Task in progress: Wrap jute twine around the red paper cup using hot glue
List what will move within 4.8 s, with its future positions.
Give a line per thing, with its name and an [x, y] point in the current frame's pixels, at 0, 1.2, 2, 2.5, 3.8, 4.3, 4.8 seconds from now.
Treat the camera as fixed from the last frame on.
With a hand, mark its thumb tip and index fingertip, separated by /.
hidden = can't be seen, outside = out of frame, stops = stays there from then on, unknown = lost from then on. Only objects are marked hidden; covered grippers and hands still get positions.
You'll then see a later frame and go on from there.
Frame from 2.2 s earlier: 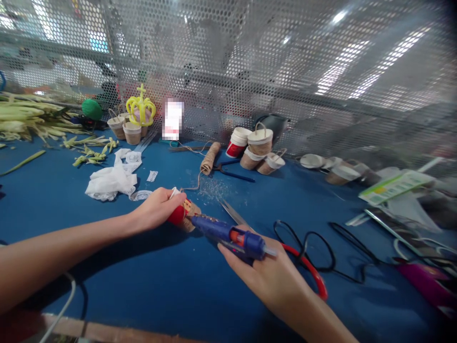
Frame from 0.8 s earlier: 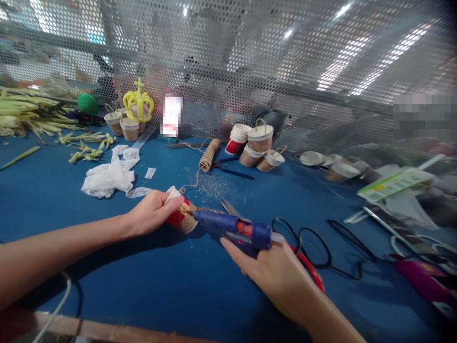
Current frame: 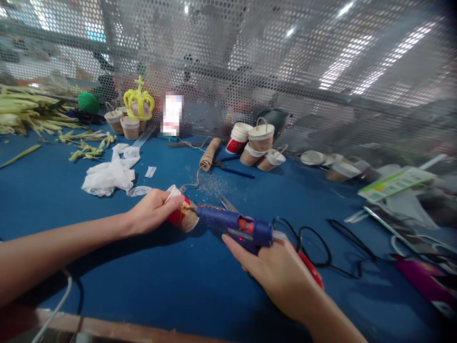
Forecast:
blue hot glue gun: [239, 227] [238, 231] [238, 231] [240, 223] [233, 237] [240, 221] [240, 220]
left hand: [185, 197]/[184, 218] [185, 197]/[188, 218] [184, 198]/[182, 219] [182, 201]/[169, 221] [184, 197]/[190, 217] [182, 202]/[171, 221] [182, 202]/[170, 222]
right hand: [230, 229]/[225, 240] [227, 236]/[227, 245] [224, 237]/[227, 247] [229, 227]/[223, 238] [224, 242]/[224, 251] [225, 228]/[233, 244] [225, 228]/[236, 246]

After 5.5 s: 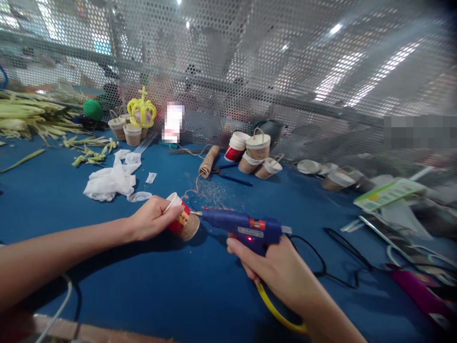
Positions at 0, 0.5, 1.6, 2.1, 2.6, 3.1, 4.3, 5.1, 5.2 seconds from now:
red paper cup partly wrapped in twine: [183, 219] [182, 216] [187, 233] [186, 238] [187, 242] [188, 242] [187, 242] [183, 211] [183, 211]
blue hot glue gun: [246, 228] [252, 191] [247, 202] stops
jute twine strand: [195, 189] [195, 189] [206, 216] [206, 218] [202, 220] [200, 219] [204, 202] [198, 187] [198, 187]
left hand: [182, 207]/[169, 226] [180, 207]/[166, 223] [188, 210]/[178, 236] [190, 210]/[180, 235] [191, 218]/[188, 240] [185, 221]/[168, 246] [180, 233]/[166, 256] [180, 195]/[190, 202] [180, 195]/[191, 202]
right hand: [228, 238]/[235, 254] [251, 193]/[255, 208] [210, 206]/[206, 207] [212, 204]/[210, 211] [207, 207]/[205, 213] [201, 210]/[200, 218] [197, 216]/[198, 224] [186, 221]/[199, 200] [189, 221]/[199, 201]

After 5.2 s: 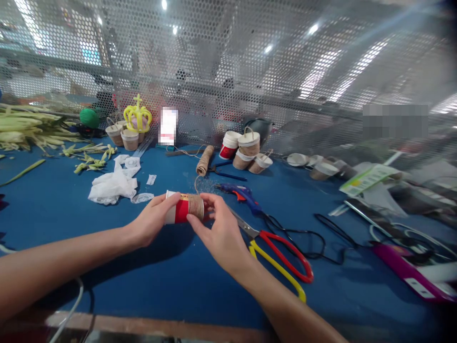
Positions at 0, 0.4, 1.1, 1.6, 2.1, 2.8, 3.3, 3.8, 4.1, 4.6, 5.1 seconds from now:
red paper cup partly wrapped in twine: [185, 208] [185, 210] [192, 208] [195, 220] [195, 231] [198, 228] [192, 218] [191, 220] [188, 216] stops
blue hot glue gun: [241, 192] [241, 192] [241, 192] [241, 192] [241, 192] [241, 192] [241, 192] [249, 182] [257, 190] [236, 213] [232, 216]
jute twine strand: [197, 184] [197, 184] [197, 184] [199, 193] [194, 192] [191, 188] [185, 183] stops
left hand: [182, 192]/[191, 199] [184, 193]/[190, 203] [191, 205]/[199, 209] [200, 213]/[196, 223] [204, 213]/[196, 230] [204, 210]/[193, 226] [200, 202]/[195, 217] [194, 203]/[193, 220] [189, 198]/[181, 219] [189, 194]/[186, 215] [188, 193]/[186, 213]
right hand: [191, 216]/[199, 197] [193, 215]/[199, 195] [209, 199]/[205, 192] [209, 190]/[195, 191] [203, 180]/[191, 188] [201, 183]/[184, 200] [245, 182]/[245, 189] [244, 194]/[247, 184] [235, 205]/[231, 207] [227, 227]/[240, 246] [225, 231]/[232, 244]

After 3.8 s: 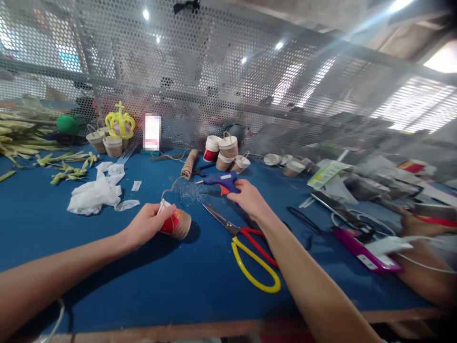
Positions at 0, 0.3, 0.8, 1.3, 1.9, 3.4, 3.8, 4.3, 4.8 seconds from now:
blue hot glue gun: [224, 182] [224, 191] [214, 216] [214, 218] [214, 221] [215, 214] [215, 221] [210, 227] [216, 215]
left hand: [177, 205]/[177, 222] [172, 201]/[166, 222] [172, 196]/[171, 217] [172, 196]/[171, 216] [173, 198]/[173, 215] [171, 202]/[164, 222] [171, 201]/[170, 220] [171, 199]/[176, 220] [170, 203]/[164, 222]
right hand: [225, 193]/[228, 184] [215, 204]/[212, 206] [208, 225]/[220, 241] [207, 229]/[213, 241] [207, 231]/[217, 240] [209, 227]/[227, 246] [209, 231]/[221, 246] [206, 236]/[214, 242] [209, 226]/[225, 243]

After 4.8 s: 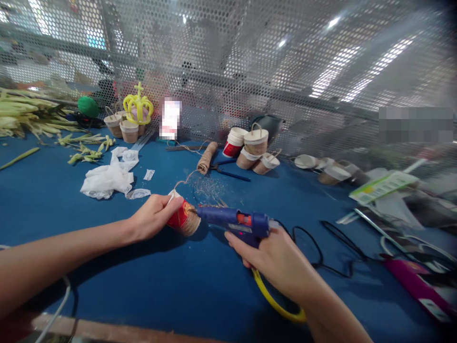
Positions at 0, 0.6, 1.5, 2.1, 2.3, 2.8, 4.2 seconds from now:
blue hot glue gun: [238, 222] [239, 219] [239, 219] [255, 186] [248, 187] [246, 197] [246, 197]
left hand: [183, 199]/[175, 219] [183, 200]/[171, 220] [184, 199]/[171, 218] [181, 196]/[174, 217] [179, 193]/[179, 215] [179, 193]/[177, 213] [176, 184]/[178, 200]
right hand: [227, 233]/[246, 258] [228, 230]/[249, 260] [226, 228]/[234, 245] [246, 189]/[245, 200] [241, 187]/[245, 199] [222, 200]/[225, 202] [207, 222]/[208, 217]

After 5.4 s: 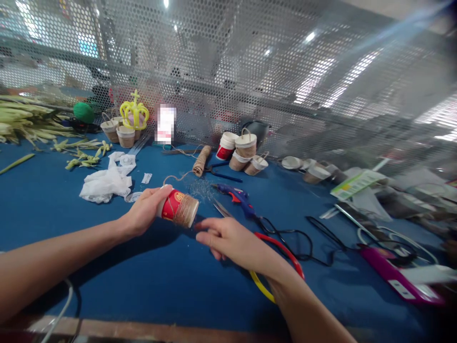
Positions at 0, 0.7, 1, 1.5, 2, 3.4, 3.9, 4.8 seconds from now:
red paper cup partly wrapped in twine: [179, 208] [178, 204] [180, 206] [177, 202] [175, 198] stops
left hand: [175, 186]/[177, 202] [174, 183]/[176, 201] [171, 183]/[178, 199] [176, 187]/[169, 204] [193, 216]/[184, 216] [210, 238]/[197, 245] [201, 218]/[190, 226] [186, 198]/[195, 221]
right hand: [198, 236]/[194, 236] [197, 237]/[190, 246] [202, 218]/[197, 228] [229, 192]/[214, 197] [216, 212]/[188, 208] [235, 198]/[202, 214] [239, 201]/[223, 198] [228, 202]/[231, 228]

